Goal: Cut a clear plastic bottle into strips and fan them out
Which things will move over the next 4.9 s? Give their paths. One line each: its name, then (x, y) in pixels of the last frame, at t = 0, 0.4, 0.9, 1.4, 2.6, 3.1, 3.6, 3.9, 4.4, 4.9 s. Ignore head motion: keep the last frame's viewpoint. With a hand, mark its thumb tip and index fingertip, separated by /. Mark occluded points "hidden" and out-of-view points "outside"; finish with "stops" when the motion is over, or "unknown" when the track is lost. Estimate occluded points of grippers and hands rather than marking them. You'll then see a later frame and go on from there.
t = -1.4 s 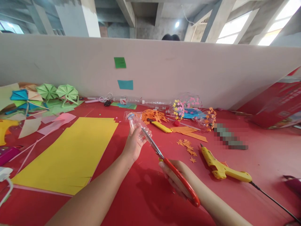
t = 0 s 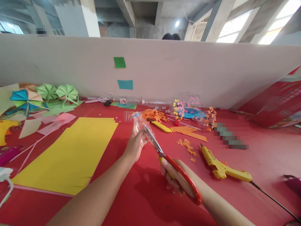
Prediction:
clear plastic bottle top with blue neck ring: (141, 127) (142, 129) (142, 129) (142, 128) (145, 130) (145, 130) (140, 127) (140, 127) (136, 128) (133, 127)
red-handled scissors: (169, 161) (169, 163) (170, 161) (170, 163) (172, 159) (172, 159) (173, 154) (170, 158) (171, 158) (171, 162)
left hand: (146, 128)/(141, 121) (146, 128)/(142, 122) (149, 129)/(143, 120) (148, 129)/(144, 121) (154, 134)/(147, 123) (155, 133)/(148, 123) (139, 124)/(142, 123) (140, 124)/(141, 120) (134, 125)/(136, 123) (134, 124)/(133, 124)
right hand: (160, 156)/(165, 174) (157, 157)/(167, 174) (159, 156)/(165, 173) (157, 158)/(168, 174) (162, 153)/(169, 171) (161, 154)/(170, 172) (162, 151)/(169, 166) (156, 158)/(169, 169) (158, 162)/(175, 169) (159, 166)/(175, 171)

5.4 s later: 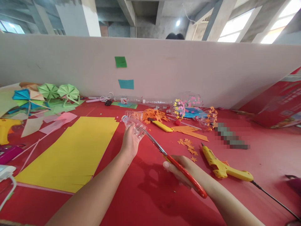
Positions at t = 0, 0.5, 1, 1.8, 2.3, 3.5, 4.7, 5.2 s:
clear plastic bottle top with blue neck ring: (135, 126) (138, 126) (138, 127) (138, 125) (139, 126) (143, 129) (146, 130) (147, 130)
left hand: (135, 124)/(134, 124) (140, 124)/(138, 124) (141, 125)/(138, 123) (141, 125)/(134, 120) (141, 125)/(135, 119) (150, 129)/(147, 123) (153, 130)/(147, 122) (155, 132)/(149, 123)
right hand: (160, 167)/(176, 173) (158, 163)/(172, 175) (158, 163)/(171, 175) (158, 160)/(170, 173) (156, 161)/(169, 173) (160, 155)/(170, 172) (160, 155)/(172, 170) (160, 155)/(173, 171)

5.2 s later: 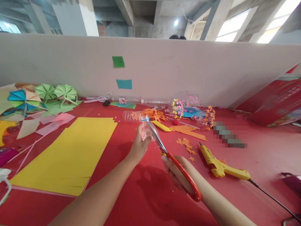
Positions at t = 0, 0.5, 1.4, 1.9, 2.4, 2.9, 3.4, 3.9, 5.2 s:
clear plastic bottle top with blue neck ring: (145, 130) (137, 126) (131, 125) (133, 126) stops
left hand: (153, 132)/(147, 123) (142, 127)/(137, 120) (133, 124)/(130, 123) (136, 125)/(134, 123) (137, 125)/(135, 124) (139, 125)/(135, 124) (137, 124)/(135, 124) (138, 124)/(136, 124) (139, 125)/(135, 119)
right hand: (158, 155)/(171, 170) (159, 156)/(166, 171) (158, 166)/(175, 172) (156, 166)/(169, 176) (157, 161)/(170, 173) (157, 160)/(169, 173) (156, 162)/(168, 175) stops

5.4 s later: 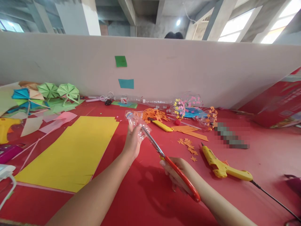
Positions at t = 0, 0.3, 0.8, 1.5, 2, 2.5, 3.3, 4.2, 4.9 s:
clear plastic bottle top with blue neck ring: (137, 125) (139, 126) (139, 126) (139, 126) (142, 127) (144, 128) (146, 129) (143, 129) (138, 125)
red-handled scissors: (169, 161) (170, 160) (169, 161) (171, 160) (172, 160) (173, 158) (174, 158) (173, 157) (175, 153)
left hand: (141, 124)/(136, 118) (143, 126)/(136, 118) (143, 125)/(137, 119) (145, 127)/(138, 119) (148, 128)/(141, 119) (152, 128)/(147, 121) (154, 130)/(149, 122) (151, 129)/(145, 121) (138, 122)/(138, 120)
right hand: (156, 161)/(168, 173) (158, 158)/(167, 172) (157, 158)/(168, 172) (158, 158)/(170, 172) (156, 159)/(171, 171) (159, 155)/(172, 170) (160, 155)/(173, 168) (164, 156)/(170, 170) (165, 150)/(171, 164)

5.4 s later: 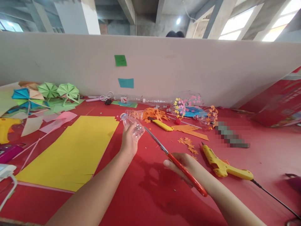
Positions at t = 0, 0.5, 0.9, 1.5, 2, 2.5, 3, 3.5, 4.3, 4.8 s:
clear plastic bottle top with blue neck ring: (133, 124) (135, 126) (135, 127) (134, 126) (137, 125) (136, 124) (138, 125) (140, 126) (143, 128) (142, 127)
left hand: (136, 123)/(133, 123) (137, 123)/(136, 124) (137, 124)/(137, 125) (136, 123)/(135, 123) (140, 122)/(137, 122) (140, 122)/(137, 120) (141, 124)/(139, 121) (145, 127)/(141, 120) (149, 128)/(142, 119) (149, 127)/(143, 119)
right hand: (160, 164)/(178, 169) (157, 166)/(170, 176) (156, 166)/(169, 176) (155, 162)/(169, 174) (157, 158)/(167, 173) (156, 160)/(167, 173) (156, 159)/(169, 174) (159, 156)/(168, 171) (162, 153)/(168, 171) (162, 153)/(170, 170)

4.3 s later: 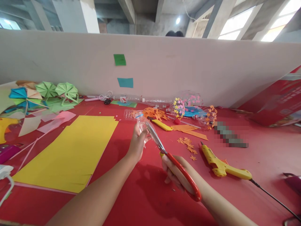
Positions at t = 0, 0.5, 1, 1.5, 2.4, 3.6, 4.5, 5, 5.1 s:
clear plastic bottle top with blue neck ring: (142, 127) (142, 127) (144, 128) (144, 128) (136, 124) (133, 126) (136, 127) stops
left hand: (149, 128)/(141, 118) (148, 127)/(142, 119) (151, 128)/(148, 124) (151, 128)/(147, 123) (141, 124)/(137, 121) (134, 123)/(135, 124) (139, 125)/(137, 124) (139, 123)/(136, 122) (141, 124)/(137, 121)
right hand: (162, 153)/(167, 171) (161, 153)/(169, 170) (161, 152)/(169, 170) (160, 154)/(171, 170) (158, 160)/(172, 167) (160, 164)/(175, 177) (159, 162)/(170, 175) (157, 159)/(168, 173) (158, 159)/(166, 173)

